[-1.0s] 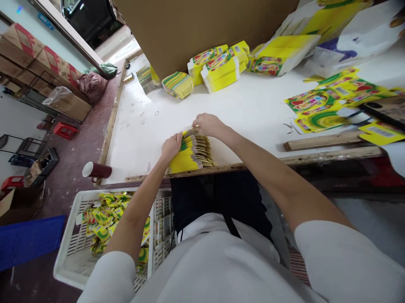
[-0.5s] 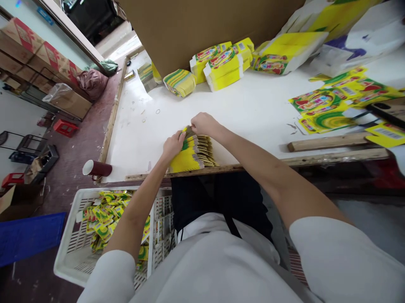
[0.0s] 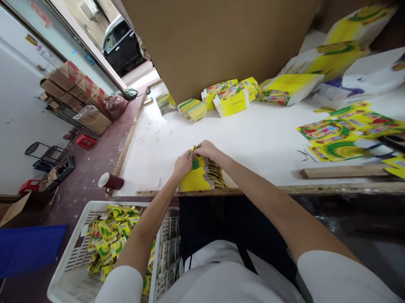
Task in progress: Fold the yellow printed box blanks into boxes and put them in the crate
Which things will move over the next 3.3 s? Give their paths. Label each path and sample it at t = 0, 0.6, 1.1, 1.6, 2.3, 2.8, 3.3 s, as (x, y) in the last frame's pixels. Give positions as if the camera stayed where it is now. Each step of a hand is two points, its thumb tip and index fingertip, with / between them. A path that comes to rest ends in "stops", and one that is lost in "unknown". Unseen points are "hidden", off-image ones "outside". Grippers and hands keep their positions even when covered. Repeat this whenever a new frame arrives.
stack of yellow box blanks: (201, 173) (198, 174) (200, 174) (202, 176) (204, 163) (199, 171) (192, 172)
left hand: (193, 153)/(195, 152) (176, 160)/(183, 162) (170, 165)/(178, 158) (184, 174)/(182, 162) (192, 163)/(189, 160) (185, 165)/(189, 176) (171, 170)/(174, 169)
right hand: (192, 152)/(194, 153) (205, 156)/(204, 159) (210, 157)/(206, 153) unknown

